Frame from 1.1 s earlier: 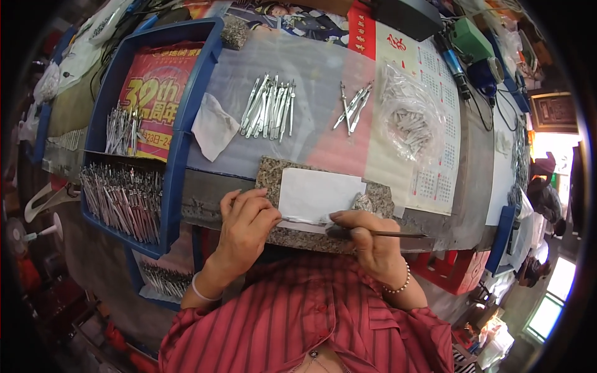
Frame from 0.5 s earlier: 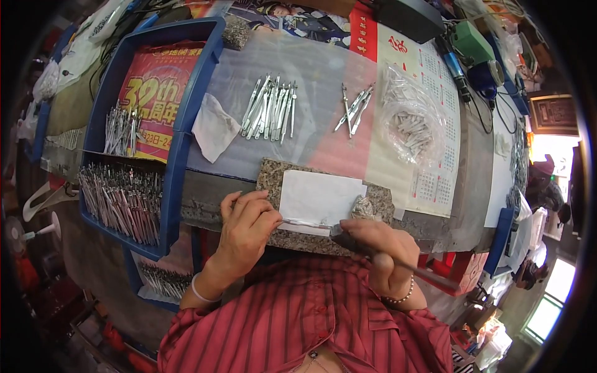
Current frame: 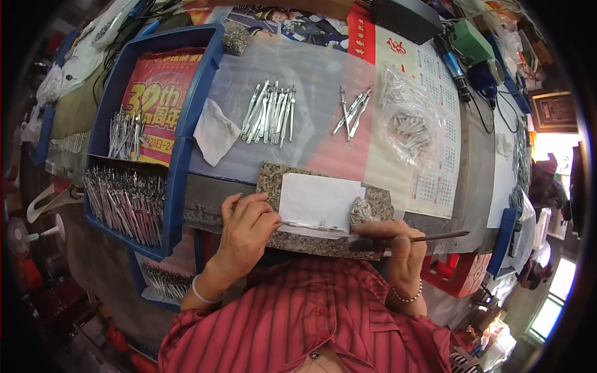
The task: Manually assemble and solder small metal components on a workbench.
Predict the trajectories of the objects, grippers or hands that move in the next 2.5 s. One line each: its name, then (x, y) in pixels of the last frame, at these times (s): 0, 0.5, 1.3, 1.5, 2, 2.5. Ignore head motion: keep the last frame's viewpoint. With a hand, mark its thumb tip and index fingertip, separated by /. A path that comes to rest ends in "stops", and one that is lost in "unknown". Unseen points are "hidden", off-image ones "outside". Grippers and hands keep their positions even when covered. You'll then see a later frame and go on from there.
dark metal tool with long thin handle: (409, 241) (433, 229) (366, 250) (356, 250) (383, 305) (401, 273)
right hand: (394, 230)/(367, 230) (433, 226)/(399, 244) (337, 248)/(335, 228) (324, 244)/(327, 226) (346, 271)/(343, 259) (363, 252)/(354, 237)

